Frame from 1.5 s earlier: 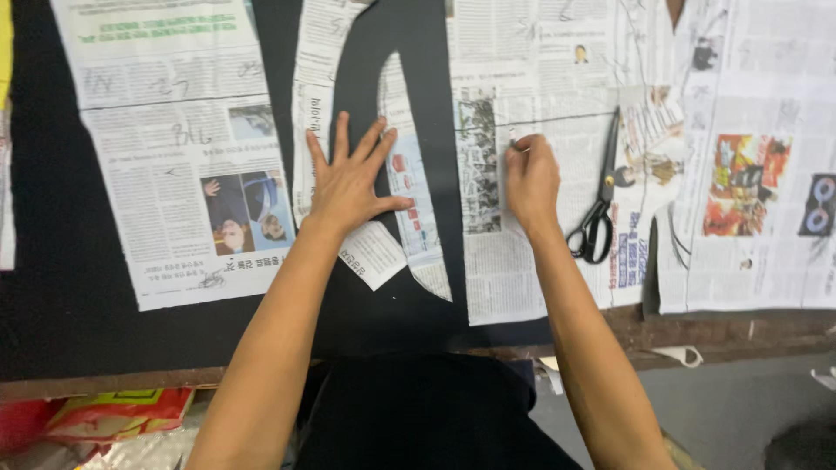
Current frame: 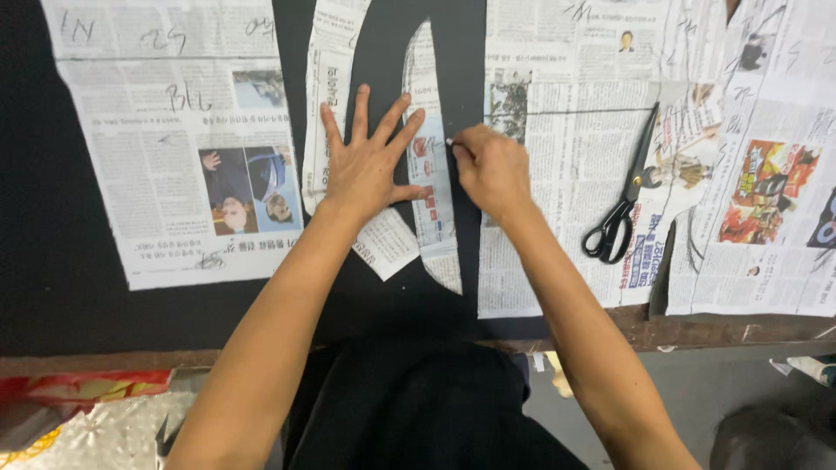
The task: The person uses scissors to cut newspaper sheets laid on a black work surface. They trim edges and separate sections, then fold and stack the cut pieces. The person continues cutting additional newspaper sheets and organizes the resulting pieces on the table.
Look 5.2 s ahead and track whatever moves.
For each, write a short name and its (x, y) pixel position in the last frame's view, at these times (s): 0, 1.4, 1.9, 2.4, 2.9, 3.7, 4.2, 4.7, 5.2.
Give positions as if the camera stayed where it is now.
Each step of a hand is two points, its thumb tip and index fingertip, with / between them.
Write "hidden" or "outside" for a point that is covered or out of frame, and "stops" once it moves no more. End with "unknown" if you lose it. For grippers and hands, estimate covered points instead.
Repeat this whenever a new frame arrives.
short black marking pencil: (452, 142) (439, 194) (445, 200) (476, 189) (466, 187) (412, 20) (401, 2) (395, 3) (376, 21)
left hand: (428, 206)/(421, 116) (432, 223)/(424, 127) (432, 220)/(424, 123) (446, 240)/(444, 152) (386, 84)/outside (385, 82)/outside (382, 79)/outside (381, 81)/outside (377, 82)/outside
right hand: (457, 150)/(454, 143) (443, 194)/(443, 190) (449, 193)/(450, 190) (481, 193)/(480, 183) (468, 203)/(464, 184) (413, 21)/(414, 10) (406, 8)/(407, 7) outside (383, 20)/(385, 13)

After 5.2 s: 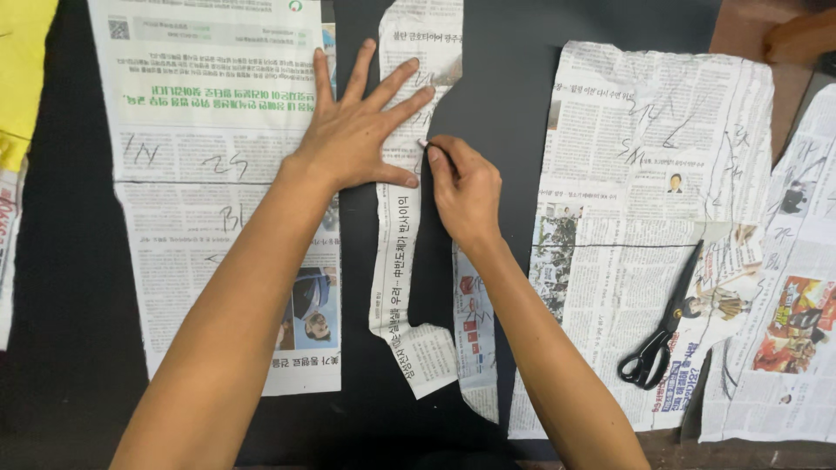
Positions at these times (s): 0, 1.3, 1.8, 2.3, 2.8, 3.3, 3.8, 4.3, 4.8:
short black marking pencil: (427, 145) (427, 148) (415, 134) (436, 116) (430, 110) (427, 101) (514, 321) (529, 350) (495, 382)
left hand: (417, 189)/(429, 90) (410, 192)/(425, 90) (401, 188)/(425, 93) (402, 187)/(424, 91) (406, 187)/(426, 88) (405, 186)/(426, 87) (368, 175)/(364, 127) (401, 327)/(396, 294) (391, 349)/(388, 324)
right hand: (435, 146)/(435, 138) (432, 145)/(429, 142) (418, 135)/(418, 132) (441, 116)/(441, 115) (436, 112)/(437, 111) (441, 105)/(441, 105) (537, 331)/(518, 317) (537, 370)/(534, 336) (506, 412)/(492, 391)

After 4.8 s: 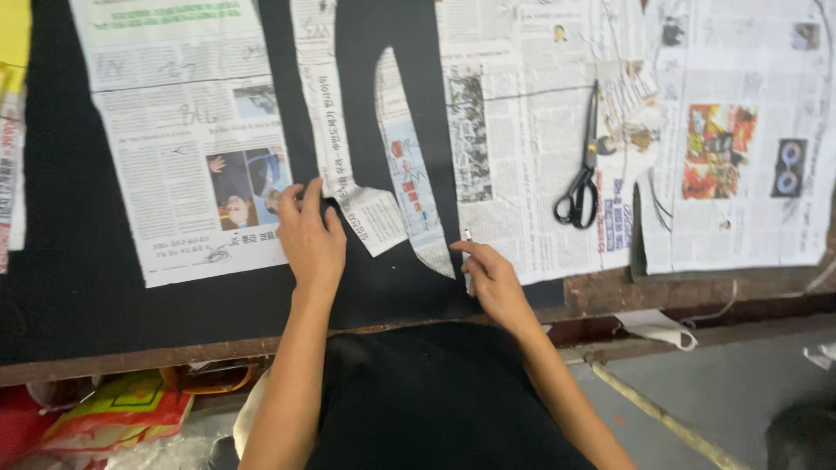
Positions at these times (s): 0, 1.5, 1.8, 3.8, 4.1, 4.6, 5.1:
short black marking pencil: (468, 261) (485, 161) (485, 161) (485, 161) (485, 161) (454, 177) (533, 193)
short blade-shaped newspaper piece: (406, 167) (416, 149) (397, 131) (443, 99) (446, 116) (399, 169) (409, 167)
long curved newspaper strip: (325, 98) (359, 136) (343, 139) hidden hidden hidden hidden
left hand: (338, 214)/(328, 184) (367, 180)/(355, 116) (344, 146)/(342, 136) (440, 131)/(396, 108) (432, 130)/(389, 107) (383, 207)/(351, 169) (389, 181)/(389, 156)
right hand: (471, 267)/(453, 251) (416, 196)/(425, 145) (389, 179)/(398, 119) unknown

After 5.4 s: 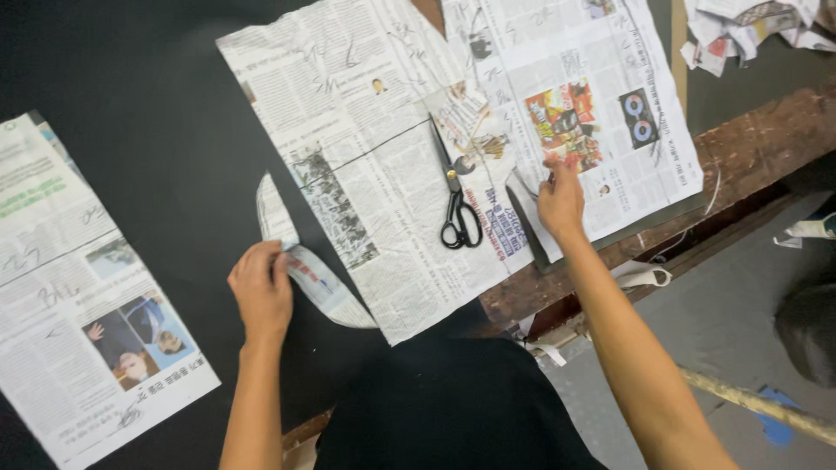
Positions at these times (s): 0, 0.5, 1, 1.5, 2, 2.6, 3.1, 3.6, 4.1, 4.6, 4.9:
black tailor's scissors: (455, 191) (455, 191) (455, 191) (455, 191) (455, 191) (431, 204) (485, 277) (529, 378) (501, 351) (495, 350) (494, 347)
short black marking pencil: (551, 176) (592, 147) stops
short blade-shaped newspaper piece: (295, 257) (458, 227) (583, 125) (618, 88) stops
large newspaper pattern with colorful ads: (575, 76) (575, 76) (575, 76) (575, 81) (604, 147) stops
left hand: (284, 256)/(279, 252) (444, 224)/(433, 190) (383, 240)/(347, 233) (383, 251)/(351, 247) (349, 255)/(318, 249) (378, 242)/(355, 214) (421, 237)/(404, 206) (435, 242)/(424, 212) stops
right hand: (543, 183)/(545, 163) (478, 215)/(463, 183) (584, 135)/(582, 126) (541, 151)/(551, 120) (456, 231)/(464, 199) (436, 243)/(453, 216) (525, 301)/(510, 292) (564, 407)/(546, 405) (532, 392)/(515, 375) (526, 382)/(511, 366) (522, 373)/(507, 357)

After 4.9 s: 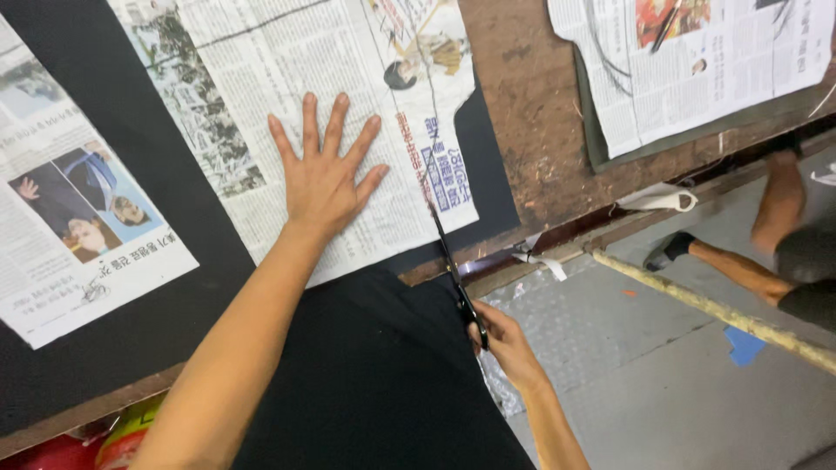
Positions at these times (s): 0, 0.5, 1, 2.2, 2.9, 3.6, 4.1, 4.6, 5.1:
black tailor's scissors: (456, 277) (452, 244) (451, 244) (434, 197) (432, 181) (420, 155) (416, 136) (404, 114) (397, 107)
left hand: (388, 160)/(379, 112) (390, 158)/(379, 110) (391, 157)/(380, 109) (385, 152)/(373, 102) (382, 146)/(369, 97) stops
right hand: (470, 319)/(463, 294) (467, 303)/(461, 278) (460, 286)/(455, 263) (441, 237)/(436, 218) (433, 210)/(429, 193) (424, 185)/(421, 172) (416, 159)/(411, 147) (405, 122)/(399, 115) (395, 91)/(389, 88)

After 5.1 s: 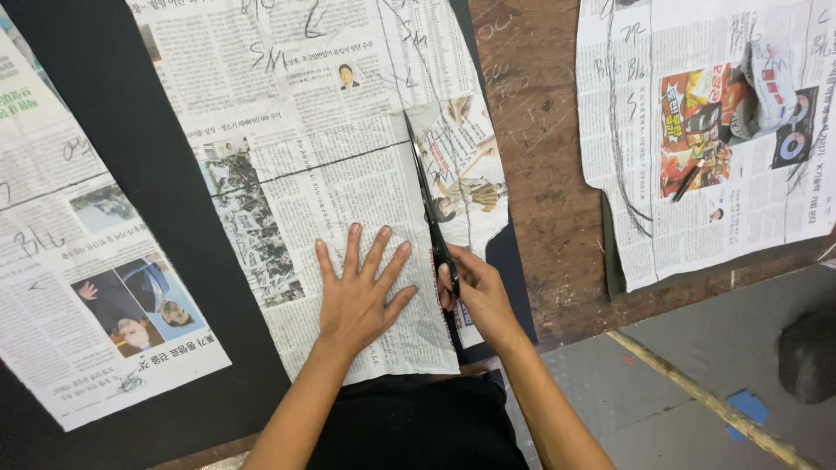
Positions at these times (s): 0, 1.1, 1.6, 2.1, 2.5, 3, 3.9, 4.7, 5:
black tailor's scissors: (430, 215) (418, 148) (407, 102) (402, 82) (396, 54) (387, 9) (510, 237) (541, 306) (549, 302)
large newspaper pattern with small portrait: (317, 167) (317, 167) (317, 167) (317, 167) (317, 167) (317, 167) (317, 146) (324, 173) (312, 203)
left hand: (416, 289)/(409, 245) (415, 282)/(408, 236) (414, 277)/(406, 233) (414, 276)/(406, 233) (412, 274)/(404, 230) (411, 272)/(403, 229) (409, 240)/(396, 193) (360, 197)/(339, 146) (393, 210)/(377, 155)
right hand: (441, 263)/(433, 245) (429, 199)/(424, 182) (418, 157)/(412, 145) (411, 126)/(405, 118) (406, 105)/(401, 97) (394, 57)/(393, 57) (510, 281)/(503, 261) (531, 361)/(521, 338) (542, 351)/(530, 327)

